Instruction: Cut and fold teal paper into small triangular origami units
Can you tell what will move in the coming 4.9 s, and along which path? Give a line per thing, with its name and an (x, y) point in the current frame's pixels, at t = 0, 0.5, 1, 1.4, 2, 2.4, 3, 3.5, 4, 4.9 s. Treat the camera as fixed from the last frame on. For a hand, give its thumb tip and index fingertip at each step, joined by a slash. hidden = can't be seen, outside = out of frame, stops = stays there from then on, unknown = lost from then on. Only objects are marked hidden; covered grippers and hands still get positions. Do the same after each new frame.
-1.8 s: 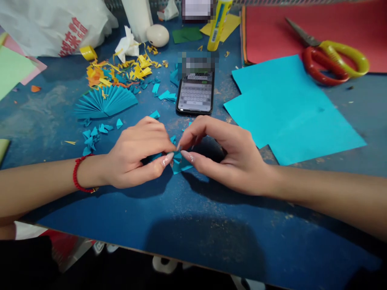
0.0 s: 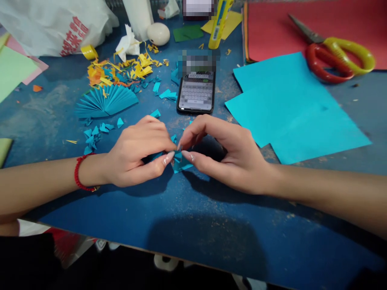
small folded teal paper piece: (178, 156) (177, 156) (178, 155) (177, 154) (177, 154) (177, 155) (177, 156) (179, 164) stops
left hand: (172, 162)/(177, 161) (172, 158)/(176, 162) (172, 156)/(176, 161) (169, 155)/(173, 160) (171, 155)/(175, 160) (170, 155)/(174, 161) (172, 156)/(177, 162) (176, 159)/(174, 164) (180, 166)/(177, 164) (179, 160)/(175, 162)
right hand: (184, 153)/(183, 153) (184, 153)/(185, 152) (183, 152)/(183, 150) (180, 154)/(184, 148) (179, 154)/(185, 148) (180, 153)/(184, 148) (175, 159)/(185, 149) (182, 160)/(185, 166) (185, 160)/(186, 169) (185, 155)/(185, 166)

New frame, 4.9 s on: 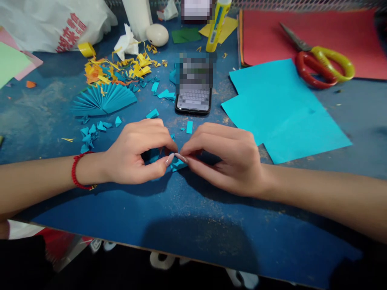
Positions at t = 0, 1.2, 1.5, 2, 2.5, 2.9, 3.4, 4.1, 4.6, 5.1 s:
small folded teal paper piece: (177, 161) (176, 160) (174, 155) (174, 145) (174, 149) (171, 141) (172, 141) (172, 144) (171, 144) (173, 147)
left hand: (177, 158)/(174, 160) (184, 164)/(168, 156) (176, 154)/(171, 154) (173, 146)/(167, 155) (173, 150)/(161, 164) (173, 145)/(164, 159) (176, 147)/(162, 162) (168, 150)/(162, 163) (166, 147)/(154, 164) (177, 149)/(164, 150)
right hand: (184, 153)/(184, 164) (179, 157)/(178, 162) (181, 154)/(180, 161) (179, 144)/(181, 151) (175, 144)/(179, 151) (190, 142)/(174, 146) (184, 140)/(182, 144) (180, 146)/(185, 133) (185, 141)/(176, 147) (188, 139)/(176, 149)

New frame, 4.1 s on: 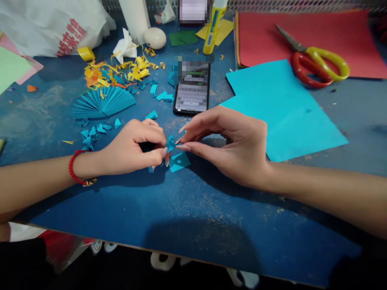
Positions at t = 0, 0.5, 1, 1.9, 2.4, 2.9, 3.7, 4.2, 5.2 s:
small folded teal paper piece: (171, 145) (169, 146) (172, 148) (174, 151) (176, 152) (176, 152) (175, 151) (175, 150) (174, 144)
left hand: (166, 151)/(161, 164) (164, 149)/(153, 165) (175, 150)/(162, 151) (169, 150)/(166, 153) (172, 154)/(167, 157) (173, 155)/(167, 157) (170, 155)/(166, 157) (170, 152)/(165, 156) (166, 148)/(169, 153)
right hand: (178, 147)/(182, 135) (183, 142)/(174, 148) (186, 140)/(174, 150) (190, 141)/(177, 154) (184, 145)/(180, 142) (181, 149)/(186, 138) (182, 152)/(198, 139) (182, 150)/(198, 139) (184, 142)/(178, 145)

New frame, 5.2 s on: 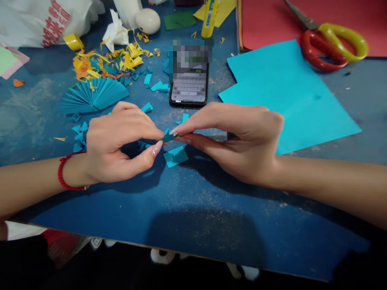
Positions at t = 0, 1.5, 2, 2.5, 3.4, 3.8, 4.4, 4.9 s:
small folded teal paper piece: (168, 137) (168, 139) (168, 139) (167, 140) (171, 144) (170, 142) (171, 137) (169, 147)
left hand: (161, 143)/(163, 148) (162, 147)/(161, 151) (161, 149)/(162, 150) (164, 144)/(164, 149) (170, 151)/(167, 147) (170, 146)/(167, 146) (169, 140)/(170, 143) (173, 152)/(167, 149)
right hand: (179, 135)/(172, 139) (180, 135)/(174, 144) (180, 135)/(170, 142) (185, 133)/(171, 146) (178, 137)/(179, 138) (175, 137)/(182, 135) (170, 138)/(187, 119) (170, 144)/(184, 135)

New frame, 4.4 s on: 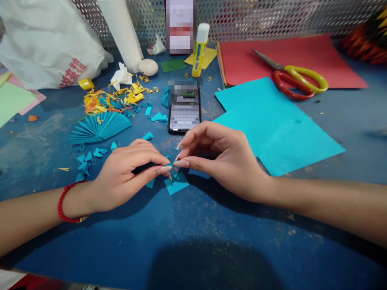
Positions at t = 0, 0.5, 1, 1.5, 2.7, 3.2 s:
small folded teal paper piece: (171, 167) (170, 176) hidden hidden hidden (134, 168)
left hand: (169, 168)/(171, 171) (174, 180)/(168, 177) (169, 171)/(156, 178) (171, 158)/(149, 168) (173, 168)/(163, 162) (147, 159)/(133, 154)
right hand: (171, 170)/(185, 150) (171, 173)/(184, 165) (177, 160)/(189, 149) (183, 137)/(193, 134) (187, 159)/(194, 151) (187, 179)/(192, 175)

